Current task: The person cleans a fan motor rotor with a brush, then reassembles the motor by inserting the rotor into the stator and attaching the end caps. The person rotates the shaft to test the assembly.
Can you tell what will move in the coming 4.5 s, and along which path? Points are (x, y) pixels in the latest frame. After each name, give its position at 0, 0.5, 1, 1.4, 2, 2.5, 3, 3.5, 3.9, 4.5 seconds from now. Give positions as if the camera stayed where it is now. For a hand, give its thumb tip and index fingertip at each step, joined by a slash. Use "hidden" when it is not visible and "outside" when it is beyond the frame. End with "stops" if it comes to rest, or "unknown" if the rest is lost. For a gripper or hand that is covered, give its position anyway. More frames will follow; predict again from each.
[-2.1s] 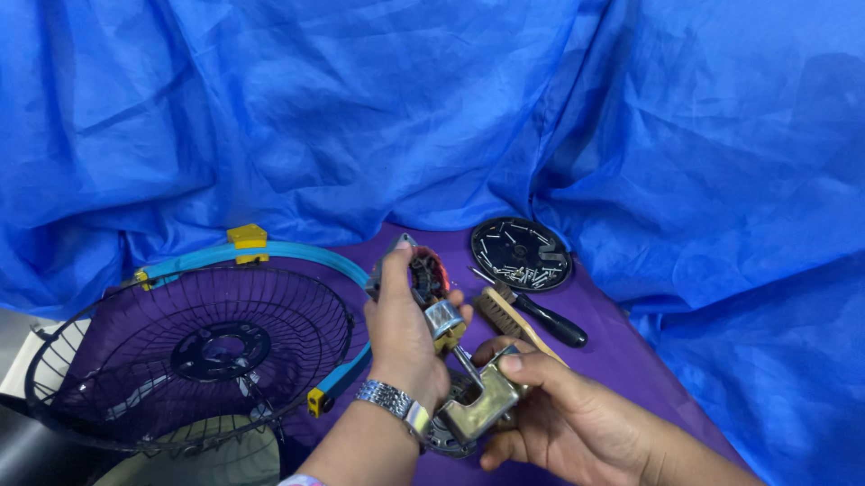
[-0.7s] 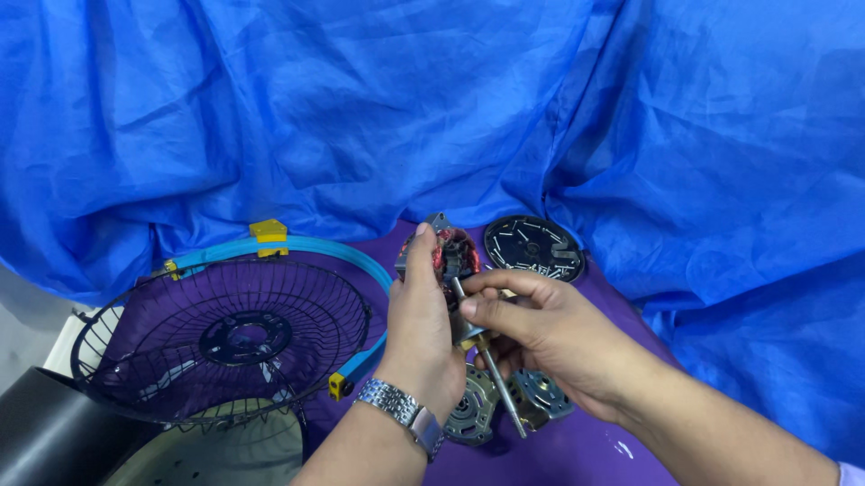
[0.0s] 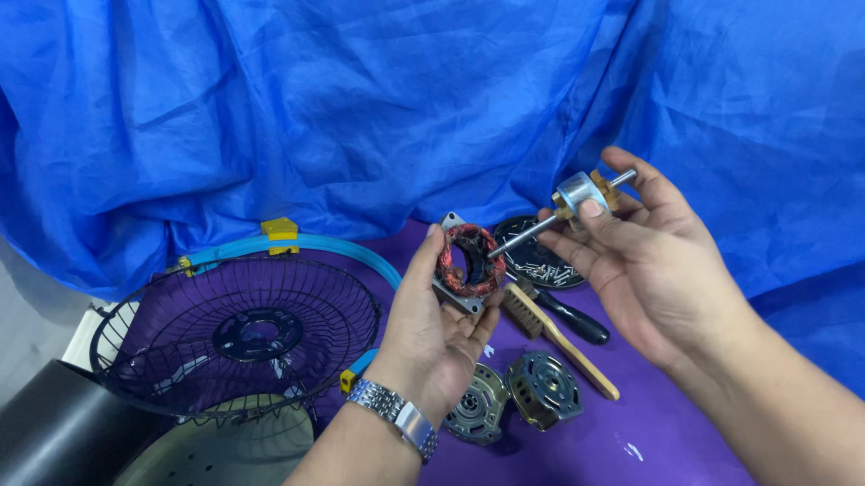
motor stator with red windings: (469, 262) (485, 244) (471, 238) (473, 243) (473, 251) (469, 255) (470, 290) (464, 317) (457, 318) (455, 304)
motor rotor with steel shaft: (582, 198) (507, 244) (500, 238) (502, 245) (500, 256) (492, 257) (485, 290) (471, 313) (468, 317) hidden
deep brass-colored motor end cap: (543, 389) (543, 389) (543, 389) (543, 389) (543, 389) (543, 389) (543, 389) (534, 388) (539, 363) (505, 301)
left hand: (433, 230)/(472, 253) (460, 213)/(493, 224) (466, 210)/(496, 222) (478, 220)/(505, 229) (477, 230)/(502, 239) (462, 231)/(489, 239) (458, 261)/(489, 278) (436, 278)/(481, 305) (408, 279)/(477, 308) (431, 274)/(481, 294)
right hand: (590, 201)/(603, 153) (502, 265)/(515, 232) (520, 237)/(513, 226) (520, 251)/(513, 240) (524, 260)/(516, 247) (507, 262)/(506, 250) (497, 296)/(497, 288) (537, 405)/(532, 323) (522, 407)/(527, 316) (472, 350)/(509, 249)

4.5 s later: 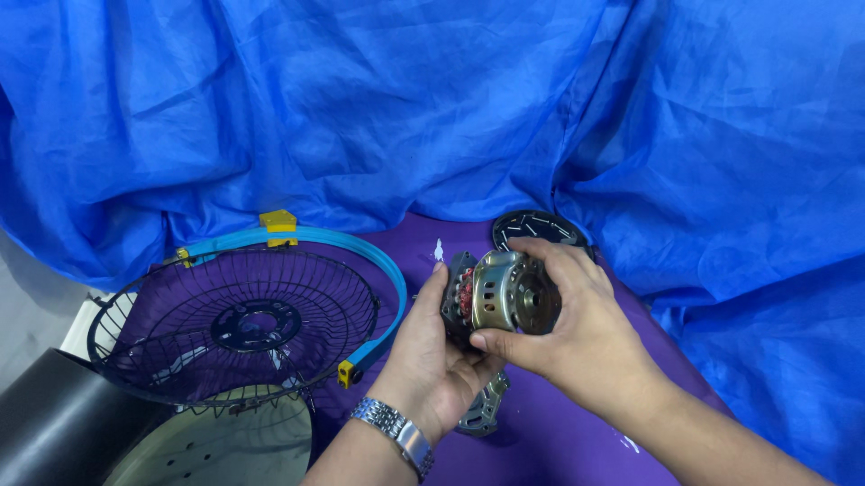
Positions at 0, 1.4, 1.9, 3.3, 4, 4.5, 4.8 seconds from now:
motor stator with red windings: (462, 297) (443, 305) (439, 310) (437, 300) (461, 277) (480, 259) (466, 262)
deep brass-colored motor end cap: (515, 294) (491, 296) (486, 286) (481, 277) (506, 325) (536, 276) (523, 273)
left hand: (438, 267)/(488, 287) (428, 271)/(491, 287) (439, 275)/(502, 291) (440, 263)/(499, 269) (453, 246)/(511, 296) (544, 267)/(508, 262) (513, 246)/(492, 273)
right hand: (480, 343)/(518, 242) (467, 352)/(488, 234) (452, 337)/(479, 219) (440, 300)/(494, 234) (527, 305)/(488, 281) (572, 252)/(526, 254) (558, 244)/(509, 255)

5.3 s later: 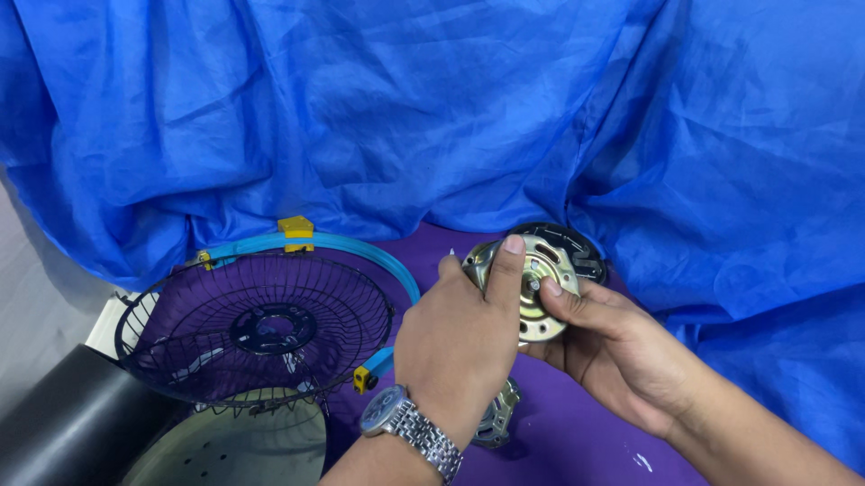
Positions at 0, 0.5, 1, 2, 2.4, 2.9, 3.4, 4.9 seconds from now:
motor stator with red windings: (483, 283) (483, 293) hidden hidden hidden (481, 306) (482, 314) (543, 327)
deep brass-colored motor end cap: (530, 288) (541, 306) (539, 344) (534, 338) (526, 342) (537, 325) (537, 332) (580, 337)
left hand: (512, 244)/(462, 292) (549, 274)/(489, 276) (505, 270)/(484, 307) (498, 267)/(477, 314) (491, 261)/(473, 320) (515, 271)/(483, 295) (540, 288)/(476, 300) (542, 271)/(552, 290)
right hand: (551, 280)/(510, 279) (586, 227)/(524, 269) (555, 252)/(534, 277) (560, 271)/(534, 288) (548, 285)/(520, 299) (566, 269)/(536, 278) (567, 295)/(538, 299) (559, 302)/(529, 308)

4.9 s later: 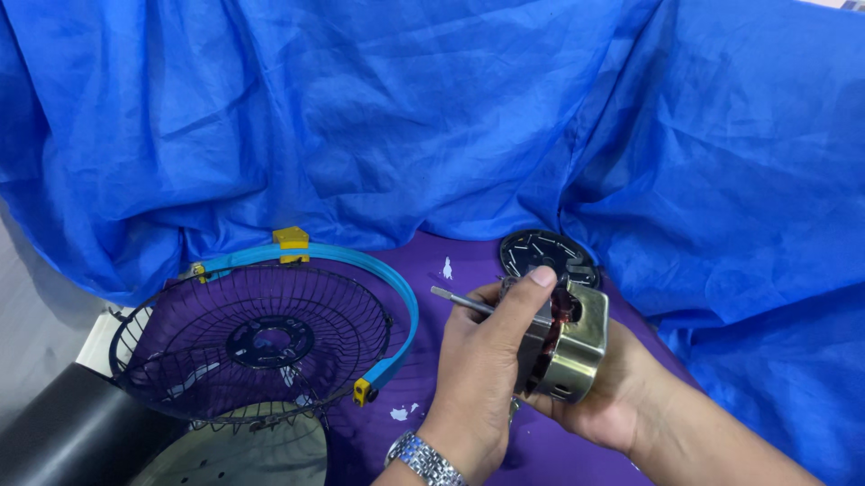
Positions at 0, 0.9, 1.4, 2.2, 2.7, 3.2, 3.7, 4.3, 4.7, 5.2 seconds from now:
motor stator with red windings: (538, 335) (511, 315) (510, 318) (488, 321) (483, 351) (500, 355) (516, 327) (504, 376) stops
motor rotor with steel shaft: (466, 302) (435, 311) (439, 311) hidden hidden hidden hidden hidden hidden hidden
deep brass-colored motor end cap: (574, 344) (549, 342) (548, 350) (532, 353) (528, 318) (524, 307) (550, 303) (534, 352) stops
grey metal motor end cap: (514, 406) (514, 406) (514, 406) (514, 406) (514, 406) (514, 406) (514, 406) (470, 402) (473, 396) (477, 382)
left hand: (537, 280)/(547, 298) (502, 270)/(521, 300) (498, 266)/(526, 290) (482, 280)/(525, 298) (469, 263)/(528, 301) (513, 291)/(517, 326) (477, 322)/(489, 331) (445, 403)/(425, 399) (451, 382)/(443, 387) (466, 366)/(453, 369)
right hand: (553, 309)/(524, 316) (570, 265)/(540, 266) (559, 266)/(510, 277) (540, 249)/(506, 279) (554, 256)/(518, 277) (542, 270)/(515, 285) (579, 282)/(555, 292) (558, 325)/(534, 337) (561, 331)/(539, 339) (563, 344)/(540, 346)

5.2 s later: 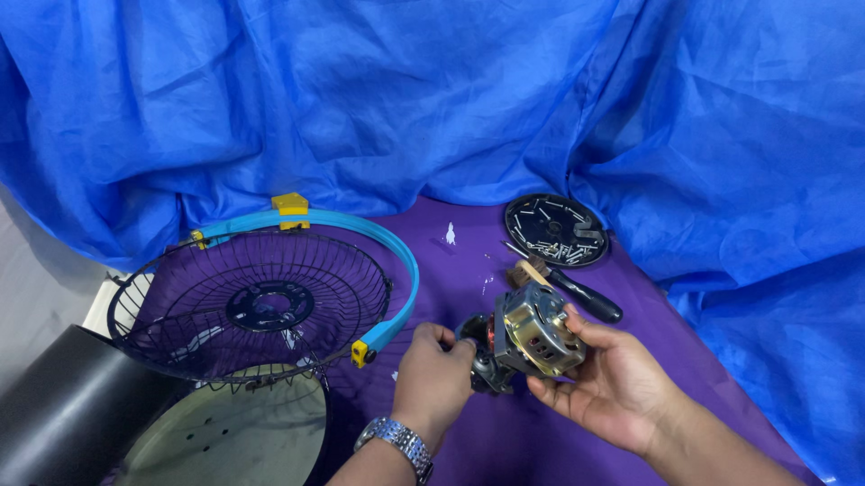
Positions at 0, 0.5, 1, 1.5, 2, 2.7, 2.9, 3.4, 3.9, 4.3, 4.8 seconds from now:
motor stator with red windings: (508, 346) (495, 325) (482, 357) (466, 343) (456, 329) (482, 306) (486, 298) (491, 335) (498, 363) (490, 357) (498, 364)
deep brass-colored motor end cap: (543, 331) (540, 333) (521, 357) (506, 348) (506, 351) (524, 358) (530, 349) (540, 332) (510, 326) (503, 320) (506, 327)
grey metal motor end cap: (482, 358) (477, 328) (472, 363) (456, 333) (433, 325) (481, 334) (494, 336) (527, 342) (542, 370) (526, 367) (549, 370)
left hand: (472, 340)/(460, 343) (474, 296)/(475, 287) (476, 315)/(489, 316) (527, 380)/(470, 314) (507, 375)/(481, 300) (472, 311)/(491, 294) (473, 302)/(493, 287) (476, 291)/(498, 295) (477, 345)/(493, 320) (498, 371)/(473, 307) (511, 366)/(471, 317)
right hand: (574, 319)/(550, 321) (569, 310)/(535, 312) (534, 330)/(519, 318) (525, 319)/(510, 315) (534, 339)/(520, 293) (546, 361)/(526, 300) (552, 349)/(530, 290) (560, 300)/(531, 311) (526, 285)/(514, 321) (518, 281)/(508, 313) (523, 289)/(508, 320)

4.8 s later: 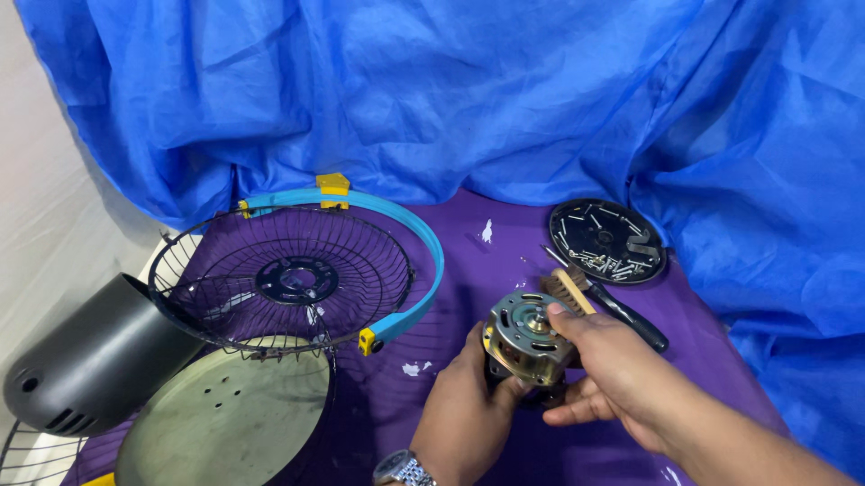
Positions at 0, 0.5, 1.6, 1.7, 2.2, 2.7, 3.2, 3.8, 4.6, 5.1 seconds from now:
motor stator with red windings: (514, 375) (512, 377) (519, 409) (523, 409) (534, 418) (511, 433) (525, 415) (515, 411) (482, 387) (484, 379)
deep brass-colored motor end cap: (530, 337) (528, 339) (495, 368) (495, 371) (501, 384) (522, 379) (545, 364) (541, 363) (527, 368) (527, 360)
left hand: (526, 380)/(494, 320) (522, 378)/(491, 312) (478, 320)/(502, 334) (476, 321)/(504, 336) (481, 333)/(520, 358) (496, 336)/(508, 339) (528, 370)/(510, 327) (520, 351)/(503, 331) (521, 425)/(485, 336) (520, 421)/(482, 351)
right hand: (554, 300)/(536, 330) (553, 307)/(550, 321) (537, 387)/(504, 332) (544, 357)/(503, 334) (542, 368)/(507, 343) (549, 323)/(509, 340) (587, 340)/(552, 323) (570, 323)/(537, 324) (535, 440)/(507, 323) (509, 399)/(529, 304)

